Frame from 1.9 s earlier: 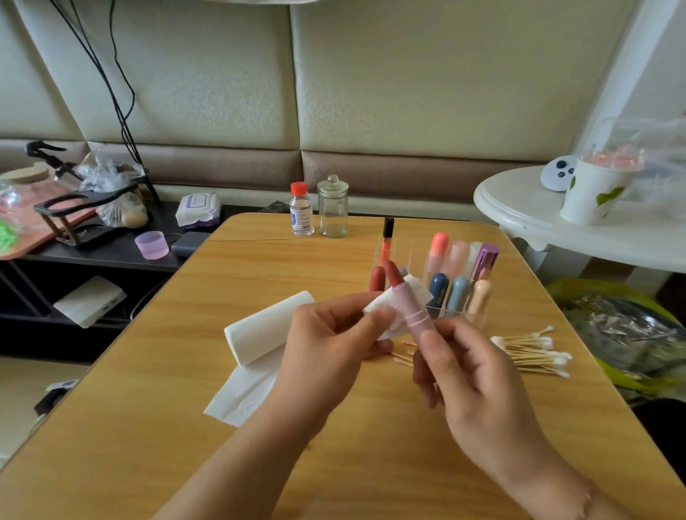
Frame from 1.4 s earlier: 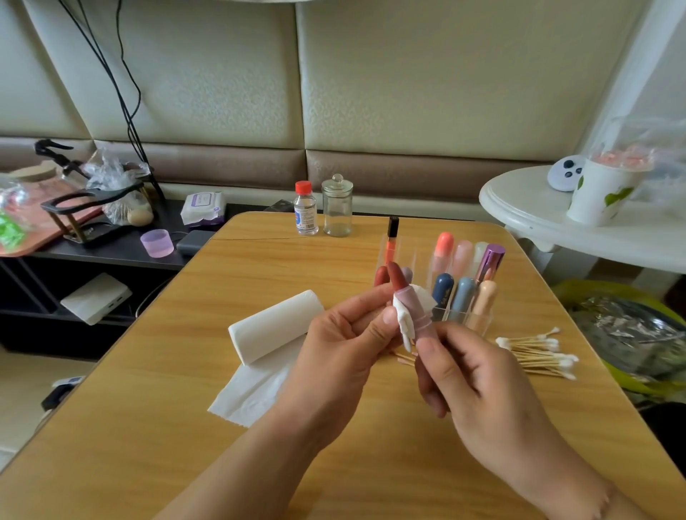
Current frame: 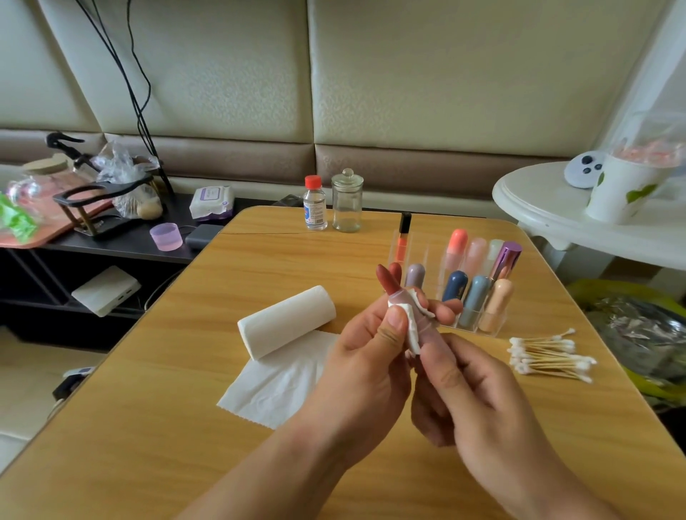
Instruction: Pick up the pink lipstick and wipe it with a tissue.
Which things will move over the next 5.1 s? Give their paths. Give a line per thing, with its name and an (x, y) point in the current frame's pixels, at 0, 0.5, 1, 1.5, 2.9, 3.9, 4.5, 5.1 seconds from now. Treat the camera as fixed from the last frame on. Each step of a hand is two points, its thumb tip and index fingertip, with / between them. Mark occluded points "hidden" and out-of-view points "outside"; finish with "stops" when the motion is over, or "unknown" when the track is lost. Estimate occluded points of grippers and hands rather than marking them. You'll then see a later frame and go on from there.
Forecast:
pink lipstick: (411, 312) (410, 311) (416, 318) (415, 314) (414, 314) (537, 264) (520, 272) (439, 305)
small folded white tissue: (411, 318) (409, 317) (413, 320) (412, 318) (414, 323) (420, 344) (397, 388) (412, 402)
left hand: (404, 306)/(436, 314) (401, 303)/(433, 307) (406, 308)/(438, 316) (407, 304)/(436, 306) (411, 307)/(441, 307) (426, 344)/(437, 338) (387, 364)/(415, 340) (453, 335)/(461, 327)
right hand: (425, 348)/(401, 373) (444, 334)/(403, 382) (448, 331)/(420, 390) (426, 356)/(415, 376) (440, 354)/(425, 401) (548, 297)/(504, 335) (538, 300)/(489, 334) (471, 338)/(438, 386)

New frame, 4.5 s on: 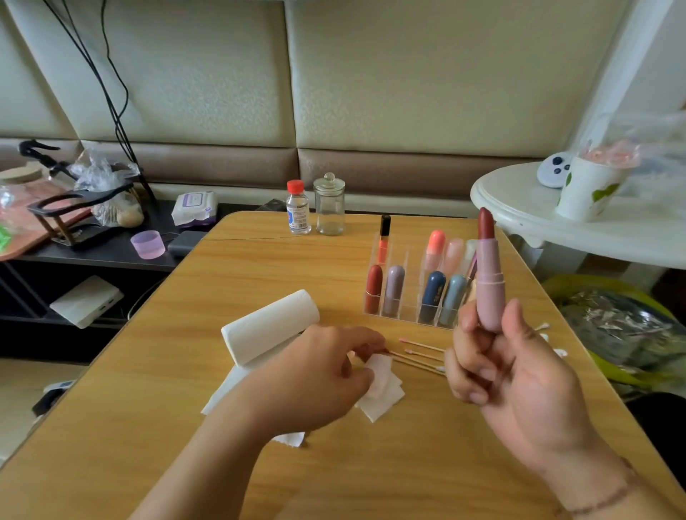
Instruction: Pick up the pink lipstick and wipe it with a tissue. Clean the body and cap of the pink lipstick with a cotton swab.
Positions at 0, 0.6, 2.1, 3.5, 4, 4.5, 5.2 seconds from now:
pink lipstick: (490, 271) (414, 305) (386, 291) (428, 329) (421, 330) (420, 331) (424, 318)
small folded white tissue: (378, 387) (390, 400) (390, 400) (390, 400) hidden hidden hidden
wooden cotton swab: hidden hidden (498, 316) (472, 330) (457, 345) (460, 341) (446, 340)
left hand: (369, 364)/(396, 340) (429, 333)/(437, 325) (393, 316)/(410, 317) (433, 360)/(436, 357) (439, 370)/(409, 355) (438, 371)/(409, 354) (415, 335)/(420, 358)
right hand: (507, 297)/(462, 331) (442, 336)/(415, 383) (492, 314)/(473, 305) (463, 328)/(448, 330) (452, 339)/(441, 342) (450, 338)/(439, 339) (441, 341)/(432, 340)

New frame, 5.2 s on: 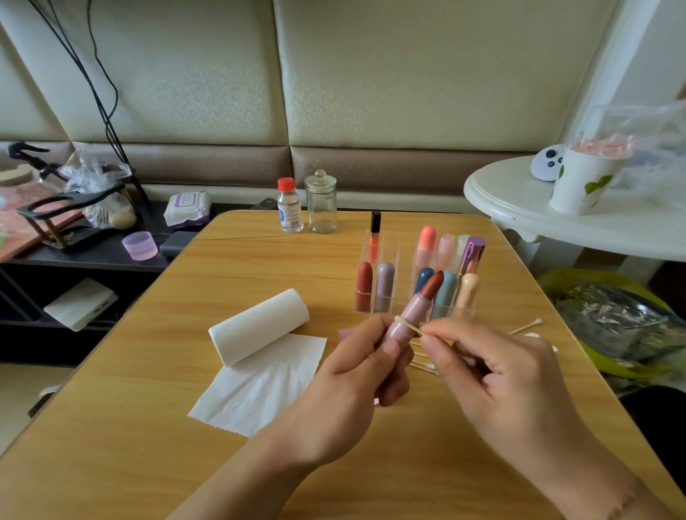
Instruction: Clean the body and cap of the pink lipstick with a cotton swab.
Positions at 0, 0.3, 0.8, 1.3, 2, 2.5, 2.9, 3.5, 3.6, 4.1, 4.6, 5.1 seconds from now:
pink lipstick: (411, 315) (412, 318) (409, 313) (414, 319) (414, 318) (407, 316) (396, 311) (405, 318) (409, 316) (404, 321) stops
wooden cotton swab: (433, 338) (450, 330) (437, 339) (433, 342) (441, 339) (441, 337) (444, 338) (447, 335) (436, 341) (435, 343) (444, 333) (430, 350)
left hand: (401, 333)/(407, 356) (408, 345)/(415, 329) (397, 332)/(404, 339) (396, 331)/(412, 353) (400, 328)/(426, 352) (402, 335)/(406, 334) (383, 325)/(404, 340) (407, 343)/(411, 353) (406, 336)/(422, 356) (411, 349)/(416, 338) (393, 330)/(405, 341) (415, 354)/(413, 346)
right hand: (428, 339)/(419, 338) (438, 331)/(428, 327) (433, 335)/(426, 336) (423, 341)/(414, 340) (431, 337)/(424, 336) (434, 337)/(427, 337) (437, 336)/(429, 334) (434, 334)/(427, 334) (432, 337)/(425, 336) (432, 339)/(422, 336) (431, 337)/(424, 337) (429, 342)/(420, 342)

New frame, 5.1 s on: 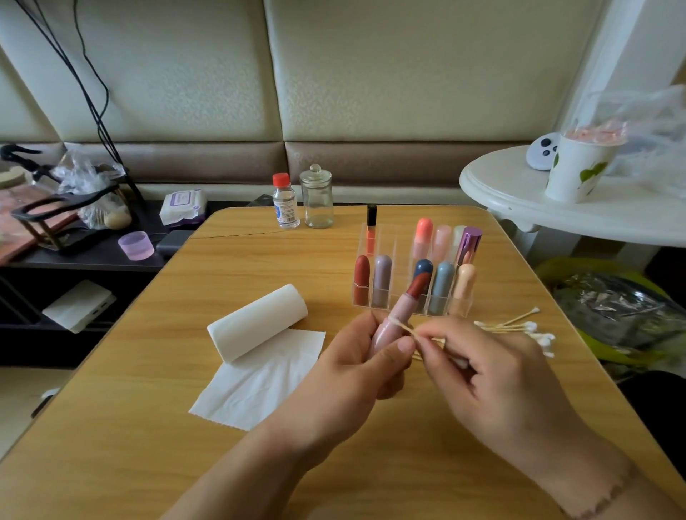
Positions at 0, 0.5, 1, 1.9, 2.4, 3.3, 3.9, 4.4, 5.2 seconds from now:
pink lipstick: (399, 317) (404, 312) (403, 322) (394, 310) (391, 307) (331, 295) (339, 294) (332, 295) (319, 298)
wooden cotton swab: (428, 341) (430, 334) (440, 327) (438, 327) (440, 326) (431, 329) (436, 335) (424, 339) (450, 349)
pink lipstick cap: hidden hidden hidden hidden hidden (357, 334) (394, 334) (392, 321) (383, 328)
left hand: (412, 345)/(411, 337) (397, 326)/(399, 339) (388, 322)/(418, 350) (394, 326)/(394, 329) (385, 318)/(398, 335) (368, 330)/(345, 305) (406, 344)/(376, 324) (413, 349)/(367, 318) (395, 345)/(348, 321)
right hand: (426, 333)/(417, 333) (426, 331)/(419, 331) (429, 330)/(422, 333) (432, 325)/(425, 323) (435, 324)/(425, 325) (402, 349)/(406, 336) (395, 352)/(394, 314) (400, 348)/(381, 344) (499, 356)/(448, 352)

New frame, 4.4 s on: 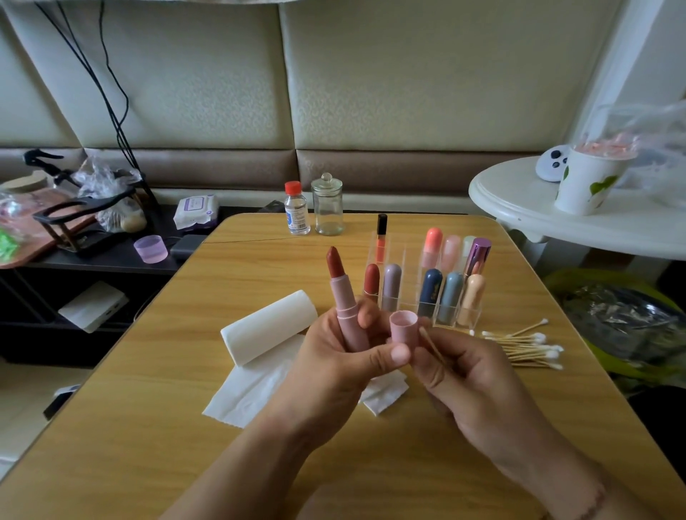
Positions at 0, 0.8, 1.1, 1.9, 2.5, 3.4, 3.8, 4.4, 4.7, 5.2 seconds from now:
pink lipstick: (345, 302) (333, 305) (346, 310) (351, 312) (358, 315) (355, 311) (349, 309) (355, 311) (356, 313) (344, 305)
wooden cotton swab: (434, 347) (462, 358) (422, 346) (421, 353) (425, 354) (429, 347) (429, 347) (418, 352) (418, 354) (422, 343)
pink lipstick cap: (404, 329) (396, 335) (405, 342) (407, 347) (413, 352) (407, 348) (403, 342) (404, 348) (403, 351) (386, 334)
left hand: (423, 357)/(379, 326) (405, 353)/(360, 328) (419, 366)/(388, 342) (410, 373)/(369, 336) (414, 380)/(377, 342) (411, 376)/(372, 338) (408, 367)/(366, 333) (409, 376)/(375, 341) (413, 379)/(395, 349) (399, 351)/(388, 328)
right hand: (410, 355)/(391, 351) (510, 366)/(459, 361) (437, 346)/(429, 325) (452, 338)/(429, 329) (466, 337)/(437, 334) (450, 333)/(442, 333) (451, 335)/(446, 330) (442, 343)/(426, 334) (437, 343)/(425, 338) (442, 338)/(438, 326)

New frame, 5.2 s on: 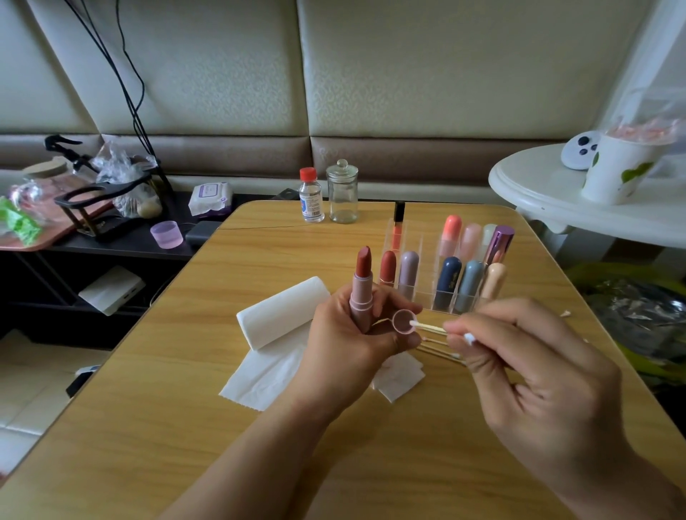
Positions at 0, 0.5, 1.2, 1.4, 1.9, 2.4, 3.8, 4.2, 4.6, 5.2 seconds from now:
pink lipstick: (361, 292) (362, 291) (360, 295) (362, 296) (374, 302) (365, 299) (360, 295) (370, 303) stops
wooden cotton swab: (442, 331) (444, 323) (444, 338) (454, 326) (448, 343) (450, 352) (415, 358) (452, 341) (438, 361) (436, 363)
pink lipstick cap: (404, 322) (401, 317) (404, 328) (407, 331) (411, 342) (406, 341) (397, 334) (415, 347) stops
left hand: (416, 339)/(407, 315) (410, 336)/(405, 315) (406, 346)/(404, 332) (403, 350)/(372, 324) (404, 347)/(383, 334) (401, 348)/(374, 329) (416, 350)/(406, 325) (412, 367)/(382, 329) (416, 364)/(397, 332) (424, 370)/(417, 337)
right hand: (464, 326)/(459, 314) (463, 329)/(453, 318) (453, 333)/(439, 332) (469, 327)/(457, 316) (453, 339)/(440, 339) (452, 347)/(438, 347) (419, 358)/(410, 342) (468, 329)/(459, 330) (442, 346)/(428, 344) (451, 346)/(442, 351)

